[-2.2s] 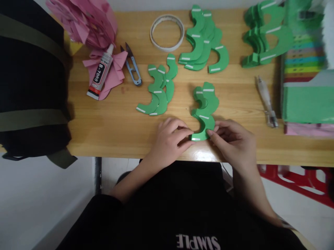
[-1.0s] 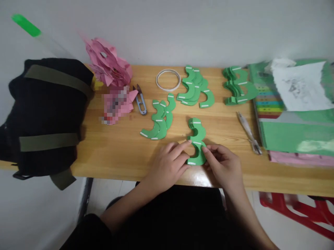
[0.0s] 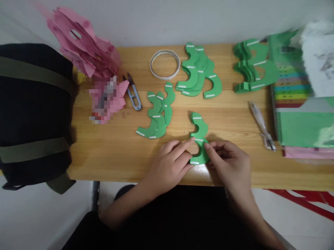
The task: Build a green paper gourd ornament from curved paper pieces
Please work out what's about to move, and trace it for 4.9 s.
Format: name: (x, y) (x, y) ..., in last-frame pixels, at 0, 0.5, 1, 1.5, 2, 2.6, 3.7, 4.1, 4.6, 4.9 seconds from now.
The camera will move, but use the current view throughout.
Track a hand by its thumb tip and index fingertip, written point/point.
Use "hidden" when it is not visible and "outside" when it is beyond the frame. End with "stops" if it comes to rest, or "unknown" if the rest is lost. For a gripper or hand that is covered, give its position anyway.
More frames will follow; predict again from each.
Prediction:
green paper gourd ornament: (200, 139) (199, 139) (200, 140) (200, 141) (200, 141) (203, 154) (200, 149) stops
left hand: (192, 162)/(189, 162) (192, 163)/(189, 162) (193, 163)/(190, 161) (192, 158)/(190, 161) (190, 159)/(195, 156) (191, 158)/(199, 143) (196, 160)/(203, 155) stops
right hand: (206, 145)/(207, 148) (206, 149)/(208, 147) (200, 158)/(204, 151) (200, 158)/(204, 150) (211, 152)/(209, 144) (218, 169)/(208, 171) (209, 147)/(202, 146) (207, 148)/(200, 146) (206, 148)/(200, 148) (204, 147)/(198, 145)

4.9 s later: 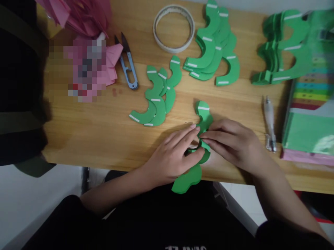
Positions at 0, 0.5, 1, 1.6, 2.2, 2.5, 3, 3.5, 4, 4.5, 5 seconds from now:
green paper gourd ornament: (201, 143) (202, 143) (199, 146) (209, 135) (203, 133) (202, 133) (201, 134) (201, 131) (205, 134) (205, 134) (203, 132)
left hand: (198, 154)/(202, 150) (197, 156)/(203, 151) (196, 155)/(200, 144) (195, 143)/(199, 135) (191, 132)/(196, 125) (193, 132)/(197, 123) (192, 130)/(193, 126) (193, 129)/(193, 124) (197, 125)/(193, 113) (201, 123)/(200, 119) (198, 118)/(200, 120)
right hand: (206, 142)/(199, 139) (211, 140)/(207, 140) outside outside (206, 141)/(207, 133) (207, 140)/(206, 132) (211, 144)/(210, 132) (182, 174)/(199, 144) (215, 118)/(211, 102) (227, 115)/(211, 118) (211, 104)/(199, 107)

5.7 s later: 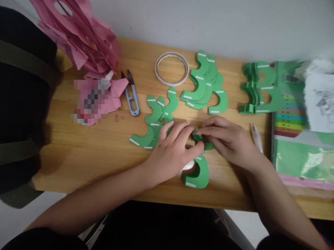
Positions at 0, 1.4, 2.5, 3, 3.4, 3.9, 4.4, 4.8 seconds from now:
left hand: (195, 145)/(200, 144) (196, 149)/(203, 148) stops
right hand: (208, 134)/(196, 137) (216, 137)/(202, 137) (207, 138)/(208, 141) (210, 138)/(210, 140) (220, 135)/(224, 136) (210, 142)/(213, 141) (208, 143)/(211, 141) (206, 143)/(210, 140)

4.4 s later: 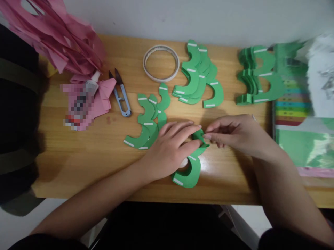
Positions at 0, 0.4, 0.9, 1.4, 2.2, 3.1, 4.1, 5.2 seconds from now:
left hand: (194, 146)/(201, 144) (194, 145)/(200, 142) (194, 146)/(200, 142) (194, 145)/(200, 143) (191, 143)/(197, 139) (190, 143)/(196, 133) (189, 141)/(193, 130) (193, 150)/(199, 133)

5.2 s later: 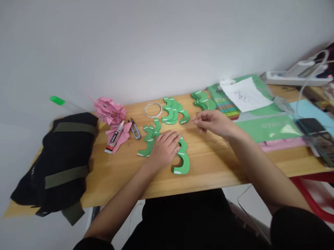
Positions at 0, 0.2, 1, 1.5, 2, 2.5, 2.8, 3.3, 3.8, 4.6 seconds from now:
green paper gourd ornament: (183, 155) (181, 158) (186, 148) (171, 161) (176, 160) (178, 161) (173, 158) stops
left hand: (179, 148)/(182, 138) (186, 157)/(184, 140) (185, 163)/(183, 151) (166, 154)/(165, 150) (166, 155)/(166, 155) (172, 152)/(172, 147) (166, 151)/(167, 146) (166, 157)/(174, 154) stops
right hand: (193, 124)/(194, 123) (231, 101)/(229, 99) (240, 105)/(237, 102) (183, 171)/(185, 175) (189, 156)/(184, 147) (172, 159)/(171, 147) (178, 149)/(173, 147) (177, 148)/(173, 149) (178, 148)/(174, 148) (178, 149)/(177, 151)

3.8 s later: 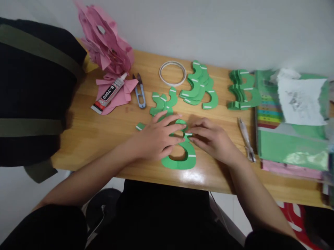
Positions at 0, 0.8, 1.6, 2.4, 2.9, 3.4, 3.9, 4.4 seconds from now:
left hand: (173, 144)/(183, 142) (174, 145)/(184, 144) (174, 147)/(184, 145) (177, 140)/(188, 139) (175, 139)/(184, 142) (181, 155)/(185, 154) (181, 180)/(189, 166) (178, 183)/(188, 166)
right hand: (191, 137)/(186, 136) (192, 139)/(189, 140) (231, 121)/(237, 122) (317, 97)/(310, 96) (199, 149)/(198, 142) (196, 146)/(196, 141) (194, 164)/(190, 160) (193, 166)/(190, 162)

